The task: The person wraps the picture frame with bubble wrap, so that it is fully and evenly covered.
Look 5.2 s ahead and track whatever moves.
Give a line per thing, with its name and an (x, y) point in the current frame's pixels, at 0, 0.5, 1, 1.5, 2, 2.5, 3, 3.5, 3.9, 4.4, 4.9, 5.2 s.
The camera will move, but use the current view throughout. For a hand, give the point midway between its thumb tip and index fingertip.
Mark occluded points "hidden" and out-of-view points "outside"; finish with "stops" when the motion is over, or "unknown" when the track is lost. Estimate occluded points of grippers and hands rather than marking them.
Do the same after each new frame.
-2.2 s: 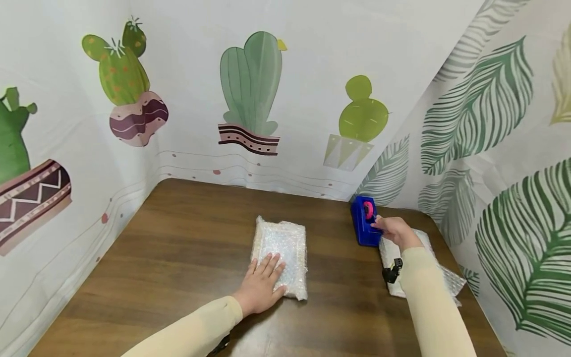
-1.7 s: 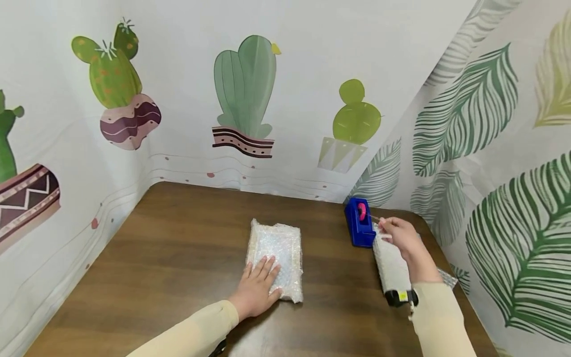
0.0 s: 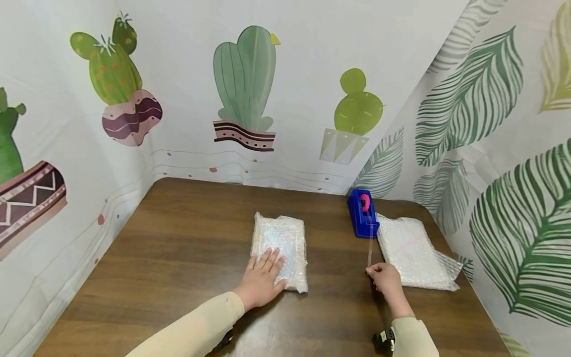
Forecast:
strip of translucent pink tape: (370, 248) (369, 247) (370, 254) (368, 254) (368, 256) (368, 255) (359, 245) (284, 245) (263, 253) (262, 249) (269, 249) (282, 245)
right hand: (370, 273) (370, 272) (379, 232) (369, 226) (371, 227) (370, 234) (354, 229) (285, 239) (261, 250) (262, 250) (274, 250) (287, 244)

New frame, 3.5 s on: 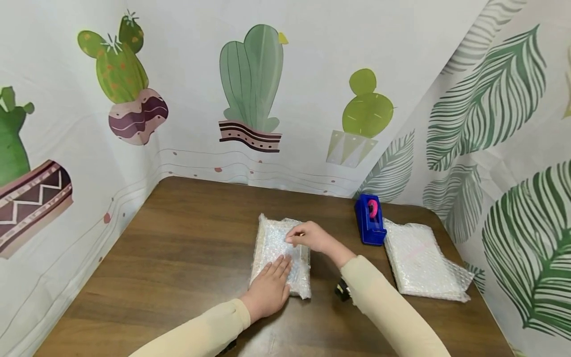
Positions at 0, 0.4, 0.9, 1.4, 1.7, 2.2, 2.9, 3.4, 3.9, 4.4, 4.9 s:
strip of translucent pink tape: (288, 249) (267, 256) (265, 251) (273, 252) (285, 248) (286, 247) (291, 244) stops
right hand: (289, 242) (265, 252) (265, 252) (278, 253) (291, 247) (295, 249) (302, 245) (303, 242) (299, 237) (305, 237) (303, 267)

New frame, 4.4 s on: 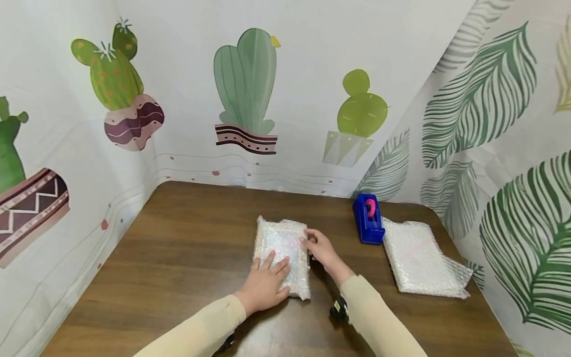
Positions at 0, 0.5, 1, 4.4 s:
bubble-wrapped picture frame: (282, 258) (282, 258) (280, 257) (427, 251)
left hand: (291, 278) (287, 272) (252, 271) (326, 241)
right hand: (303, 238) (302, 269) (303, 269) (469, 232)

